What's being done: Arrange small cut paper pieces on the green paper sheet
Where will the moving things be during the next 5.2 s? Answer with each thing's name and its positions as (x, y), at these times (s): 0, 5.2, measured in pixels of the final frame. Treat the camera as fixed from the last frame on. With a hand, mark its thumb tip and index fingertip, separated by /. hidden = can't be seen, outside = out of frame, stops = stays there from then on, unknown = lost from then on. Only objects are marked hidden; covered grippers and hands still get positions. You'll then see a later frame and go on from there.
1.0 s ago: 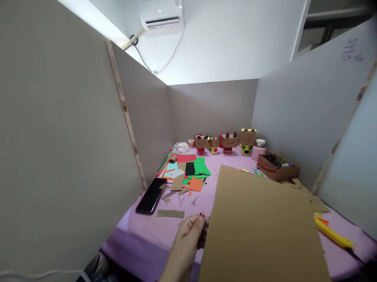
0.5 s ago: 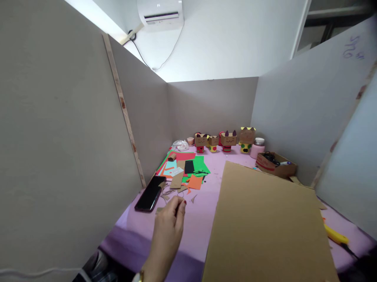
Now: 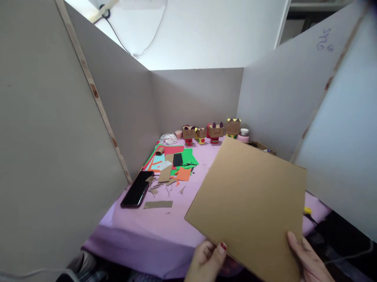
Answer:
large brown cardboard sheet: (250, 205) (230, 214)
left hand: (220, 241)/(224, 247) (173, 202)/(174, 211)
right hand: (288, 235)/(281, 222) (269, 223)/(255, 215)

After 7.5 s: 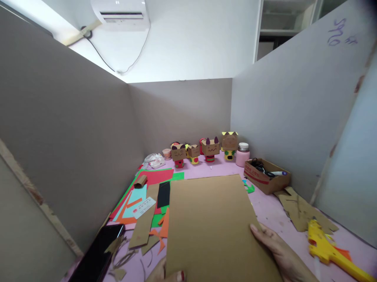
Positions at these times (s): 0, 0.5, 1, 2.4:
large brown cardboard sheet: (213, 231) (218, 252) (215, 262) (216, 259)

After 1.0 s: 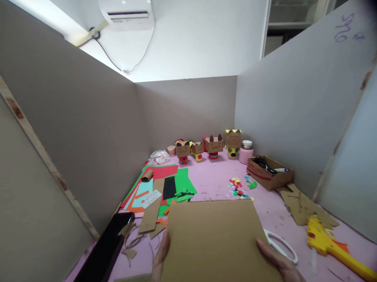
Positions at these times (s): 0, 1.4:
left hand: (168, 233)/(175, 225) (217, 225)/(210, 200)
right hand: (259, 240)/(249, 244) (262, 261)/(244, 237)

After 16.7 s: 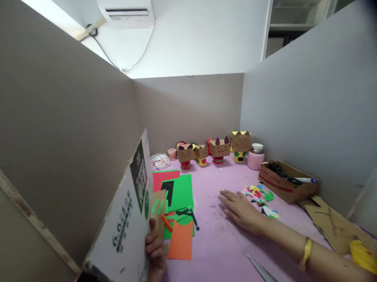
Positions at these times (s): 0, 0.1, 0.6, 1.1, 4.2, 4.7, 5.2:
large brown cardboard sheet: (127, 223) (132, 222) (119, 222) (117, 223) (130, 222) (140, 218) (147, 218)
bunch of black and green paper strips: (185, 213) (185, 213) (183, 216) (188, 214) (253, 199) stops
small light green paper strips: (158, 207) (158, 207) (158, 207) (158, 207) hidden (165, 213) (170, 215)
left hand: (153, 235)/(149, 223) (152, 239)/(149, 225) (144, 239)/(144, 224) (140, 241)/(141, 226) (145, 238)/(143, 226) (147, 236)/(144, 228) (146, 236)/(146, 233)
right hand: (226, 210)/(218, 199) (213, 214)/(203, 209) (184, 220)/(183, 217) (191, 209)/(187, 209) (156, 214)/(147, 206) (178, 211)/(162, 212) (180, 210)/(175, 212)

